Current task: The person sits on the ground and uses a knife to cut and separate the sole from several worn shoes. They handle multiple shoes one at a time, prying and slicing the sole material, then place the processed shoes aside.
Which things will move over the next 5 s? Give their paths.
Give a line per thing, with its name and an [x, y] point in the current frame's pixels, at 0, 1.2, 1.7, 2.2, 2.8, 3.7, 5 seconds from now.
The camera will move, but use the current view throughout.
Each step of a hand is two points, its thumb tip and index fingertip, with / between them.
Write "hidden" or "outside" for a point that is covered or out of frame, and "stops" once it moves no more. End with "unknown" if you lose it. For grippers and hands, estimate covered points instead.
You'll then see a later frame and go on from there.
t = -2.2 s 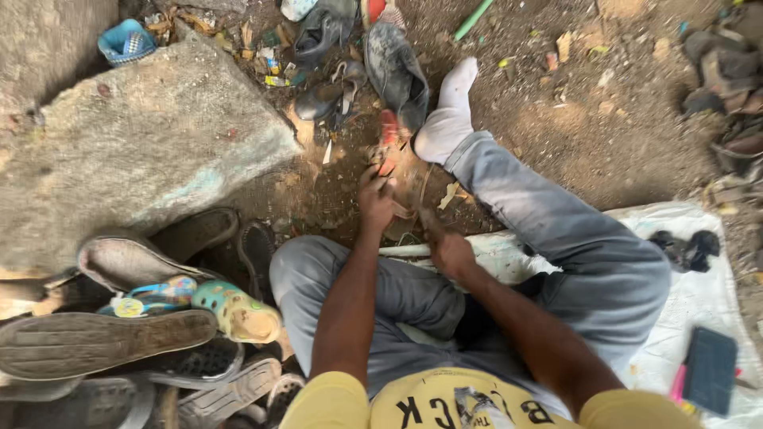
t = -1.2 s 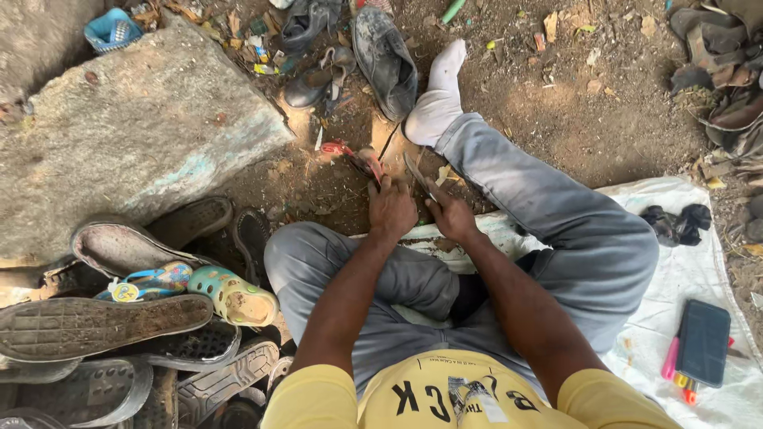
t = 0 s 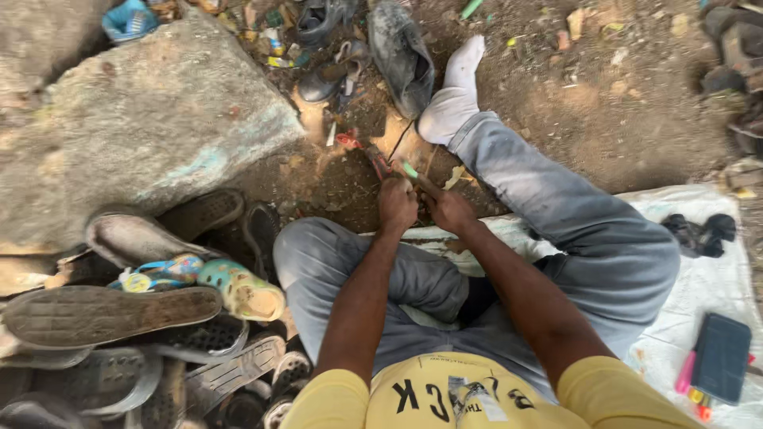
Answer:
knife: [417, 179] [413, 190] [435, 178] [405, 173] [404, 185] [398, 194] [409, 231]
red sandal upper: [367, 153] [364, 152] [363, 141] [379, 138] [358, 146] [348, 160] [361, 145]
left hand: [414, 192]/[408, 196] [407, 205]/[400, 198] [377, 173]/[355, 156] [391, 171]/[384, 168] [380, 166]/[372, 166] [377, 166]/[368, 169] [351, 189]/[354, 172]
right hand: [427, 198]/[421, 176] [421, 210]/[417, 184] [438, 206]/[440, 180] [413, 189]/[412, 169] [409, 202]/[409, 180] [403, 203]/[401, 187] [414, 248]/[410, 220]

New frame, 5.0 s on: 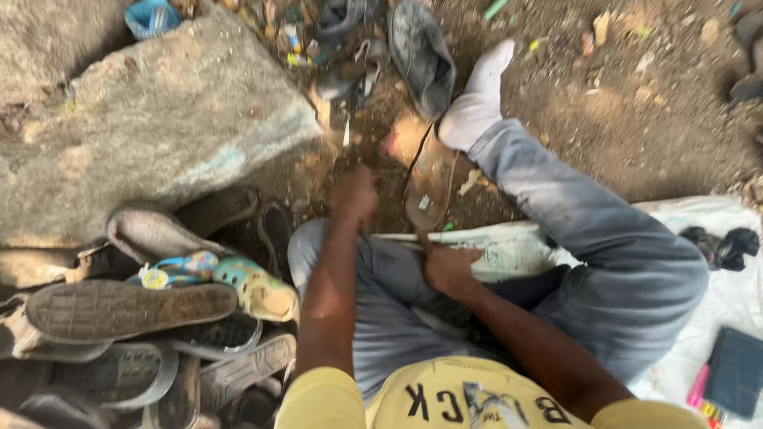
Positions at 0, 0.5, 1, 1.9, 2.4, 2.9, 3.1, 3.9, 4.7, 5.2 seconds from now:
knife: [423, 240] [490, 222] [506, 192] [513, 180] [467, 183] [468, 178] [469, 180] [452, 197] [467, 184] [452, 184]
red sandal upper: [380, 151] [439, 90] hidden hidden hidden hidden hidden hidden hidden hidden
brown sandal sole: [430, 181] [430, 181] [430, 181] [389, 216] hidden hidden hidden hidden hidden hidden
dusty black shoe: [422, 60] [422, 60] [422, 60] [422, 60] [422, 60] [415, 52] [398, 111] [413, 136] [413, 142] [406, 133]
left hand: [368, 194]/[372, 178] [524, 116]/[516, 104] [483, 156]/[467, 144] [354, 235]/[353, 226] [335, 175]/[333, 165] [417, 98]/[406, 95] [386, 135]/[371, 115] [413, 170]/[414, 165] [428, 163]/[425, 160] [394, 169]/[404, 165]
right hand: [427, 256]/[424, 229] [496, 257]/[497, 228] [504, 217]/[512, 195] [505, 200]/[517, 174] [468, 206]/[476, 178] [469, 207]/[478, 181] [468, 203]/[477, 176] [457, 228]/[464, 197] [468, 210]/[479, 183] [456, 214]/[464, 183]

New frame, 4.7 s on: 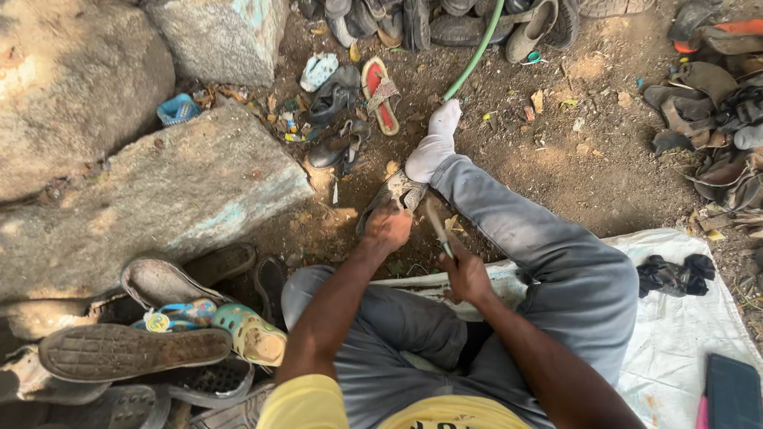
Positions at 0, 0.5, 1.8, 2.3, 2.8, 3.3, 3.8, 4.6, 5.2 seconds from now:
knife: [439, 231] [421, 231] [409, 217] [411, 225] [405, 228] [414, 238] [409, 237] [421, 260] [430, 264]
dusty black shoe: [392, 199] [385, 191] [391, 195] [392, 196] [392, 195] [397, 201] [398, 194] [405, 202] [418, 206]
left hand: [407, 216]/[405, 214] [376, 225]/[386, 220] [393, 227]/[393, 223] [394, 224]/[393, 223] [387, 214]/[386, 216] [389, 217]/[384, 213] [393, 221]/[393, 217] [415, 223]/[416, 218] [435, 225]/[439, 224]
right hand: [443, 255]/[450, 229] [428, 258]/[432, 229] [426, 226]/[436, 234] [433, 247]/[430, 225] [419, 258]/[417, 240] [427, 246]/[430, 247] [411, 252]/[413, 248] [419, 273]/[425, 263] [421, 266]/[423, 270]

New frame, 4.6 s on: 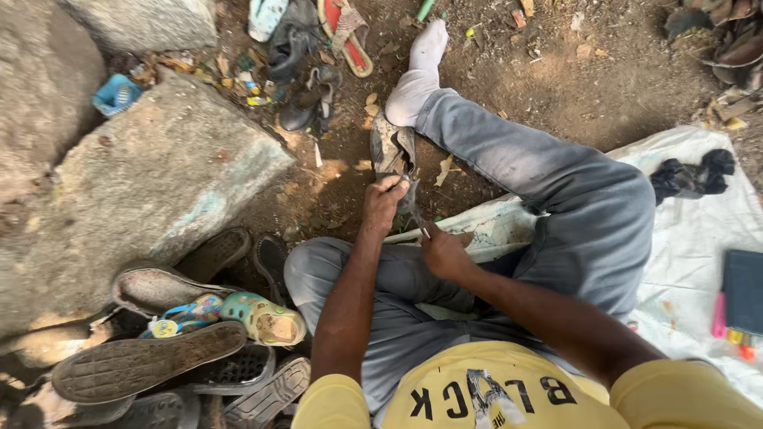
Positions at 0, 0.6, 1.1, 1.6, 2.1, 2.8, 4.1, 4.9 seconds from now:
knife: [420, 222] [430, 225] [428, 222] [417, 219] [438, 232] [426, 181] [420, 175] [407, 183]
dusty black shoe: [393, 161] [409, 163] [411, 159] [409, 162] [405, 175] [362, 166] [384, 184] [384, 175]
left hand: [406, 184]/[406, 179] [427, 184]/[432, 182] [424, 180]/[430, 177] [415, 198]/[430, 181] [426, 211]/[427, 205] [412, 162]/[404, 162] [408, 168]/[398, 163] [387, 161]/[381, 145]
right hand: [419, 236]/[424, 224] [420, 229]/[423, 232] [421, 229]/[422, 226] [413, 222]/[412, 228] [437, 238]/[440, 229] [429, 191]/[430, 182] [425, 185]/[430, 177] [411, 199]/[418, 192]

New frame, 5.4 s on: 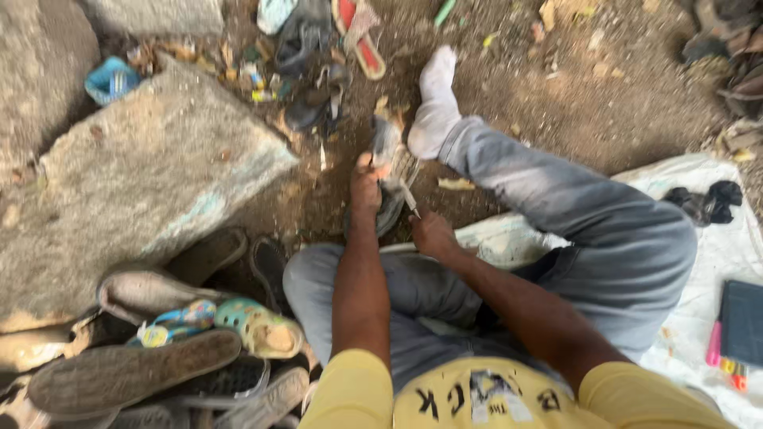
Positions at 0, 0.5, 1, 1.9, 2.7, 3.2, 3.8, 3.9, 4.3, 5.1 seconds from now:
knife: [410, 203] [402, 247] [404, 258] [430, 213] [418, 234] [425, 241] [443, 262] [446, 246] [446, 197] [432, 196]
dusty black shoe: [386, 179] [387, 178] [387, 187] [387, 165] [393, 173] [400, 172] [392, 188] [392, 189] [388, 181] [384, 157]
left hand: [382, 170]/[378, 154] [380, 166]/[377, 151] [406, 224]/[388, 225] [402, 181]/[398, 195] [396, 179]/[397, 183] [399, 179]/[400, 191] [368, 211]/[363, 216] [365, 208]/[351, 200] [393, 226]/[408, 200] [403, 195]/[401, 185]
right hand: [412, 223]/[419, 220] [405, 262]/[408, 253] [419, 265]/[422, 252] [433, 227]/[436, 217] [420, 253]/[425, 239] [425, 267]/[434, 245] [465, 276]/[459, 254] [463, 264]/[459, 242] [455, 222]/[460, 199] [435, 213]/[438, 202]

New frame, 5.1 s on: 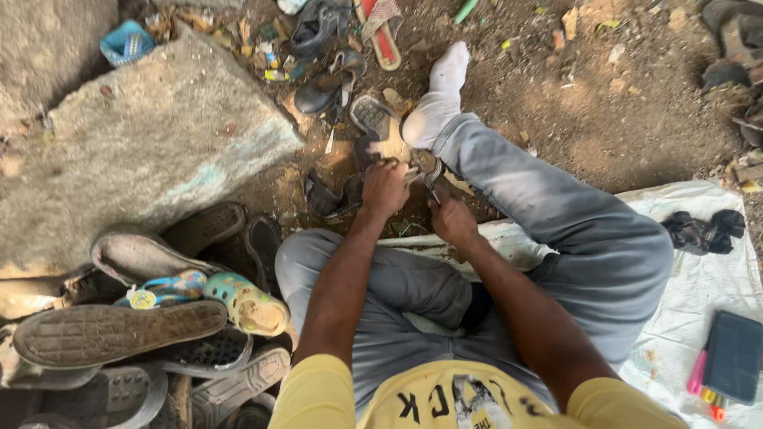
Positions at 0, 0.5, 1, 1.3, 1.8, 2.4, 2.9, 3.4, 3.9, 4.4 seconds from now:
knife: [430, 189] [416, 187] [419, 193] [420, 197] [433, 171] [419, 168] [402, 152] [403, 166] hidden hidden
dusty black shoe: [387, 145] [388, 140] [390, 150] [388, 146] [387, 156] [406, 167] [399, 161] [394, 157] [397, 162] [401, 173]
left hand: [402, 185]/[401, 175] [397, 174]/[392, 172] [407, 204]/[400, 200] [385, 161]/[366, 158] [376, 153]/[357, 157] [395, 158]/[387, 150] [378, 159]/[384, 151] [375, 160]/[381, 152] [389, 178]/[363, 156] [369, 195]/[359, 176]
right hand: [432, 207]/[435, 196] [415, 207]/[420, 202] [418, 208]/[426, 188] [419, 210]/[428, 192] [432, 192]/[440, 176] [426, 183]/[431, 169] [413, 166]/[413, 162] [409, 179]/[408, 179] [417, 202]/[410, 192] [417, 225]/[424, 220]

